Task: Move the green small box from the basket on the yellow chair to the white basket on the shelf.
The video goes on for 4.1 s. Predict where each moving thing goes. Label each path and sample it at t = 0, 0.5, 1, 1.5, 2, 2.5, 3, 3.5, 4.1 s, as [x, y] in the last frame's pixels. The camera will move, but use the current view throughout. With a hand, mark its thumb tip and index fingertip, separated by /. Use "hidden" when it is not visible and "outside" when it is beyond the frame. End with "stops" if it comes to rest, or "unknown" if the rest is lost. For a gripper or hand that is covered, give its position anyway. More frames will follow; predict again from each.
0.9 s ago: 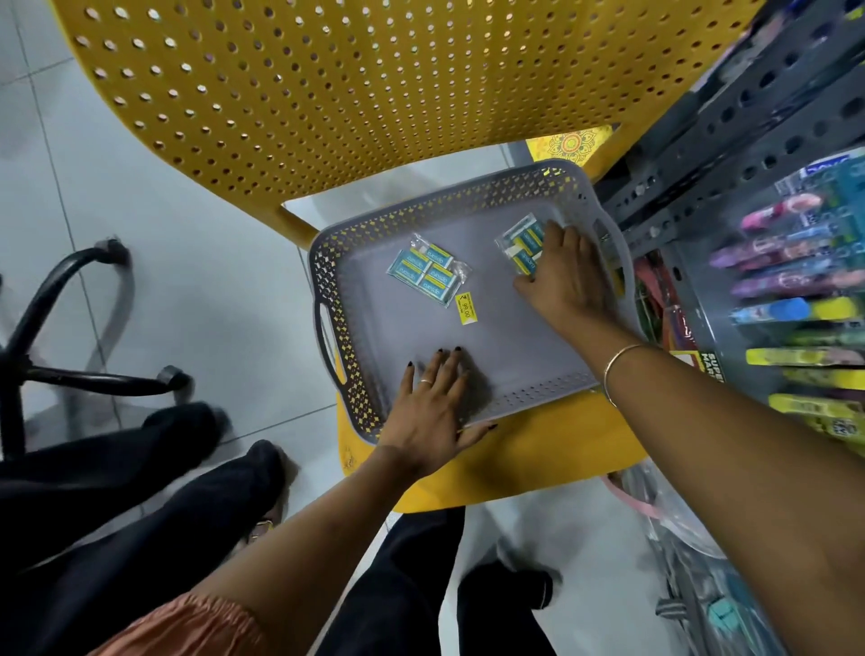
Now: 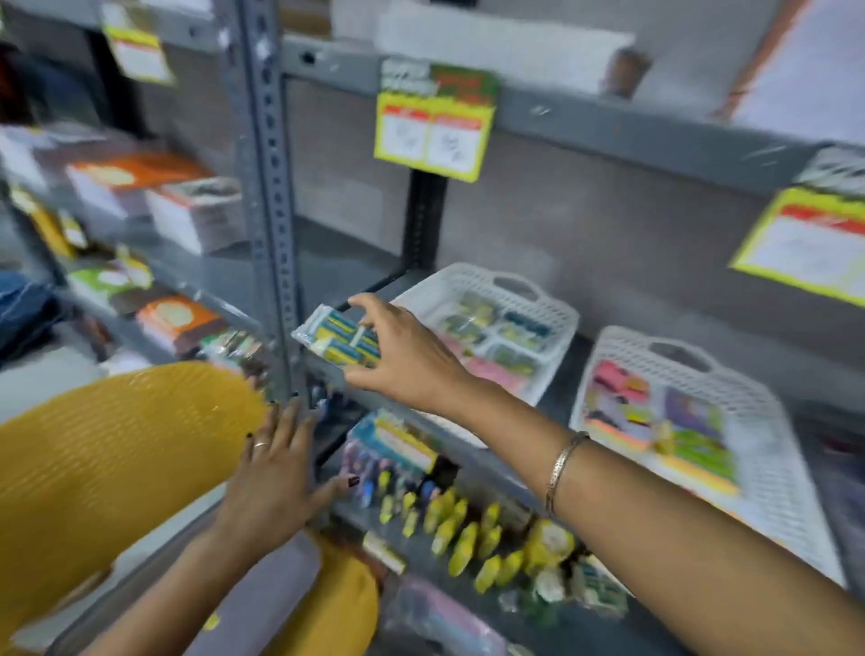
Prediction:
small green and yellow box pack: [339, 339] [533, 323] [513, 344] [506, 346] [504, 353] stops
small green and yellow box pack: [168, 603] [168, 603] [168, 603] [168, 603] [168, 603] [168, 603] [168, 603] [162, 606] [172, 503]
left hand: [368, 469]/[325, 395] [478, 364]/[446, 331] [468, 376]/[459, 346] [469, 375]/[464, 351] [459, 374]/[451, 332] [240, 512]/[211, 492] outside outside [218, 639]/[178, 617]
right hand: [356, 364]/[363, 295] [524, 344]/[545, 300] [511, 363]/[525, 330] [499, 365]/[512, 348] [482, 312]/[484, 292] [257, 392]/[251, 381] [202, 591]/[195, 571] [179, 616]/[181, 582] [185, 520]/[193, 479]

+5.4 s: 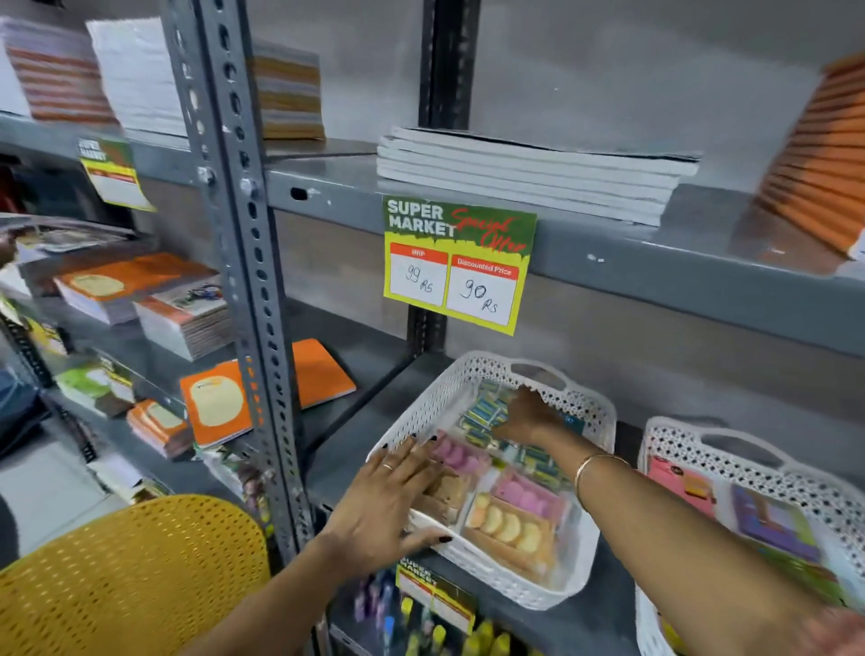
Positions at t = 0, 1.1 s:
right hand: [491, 434]/[503, 417] [473, 431]/[482, 396]

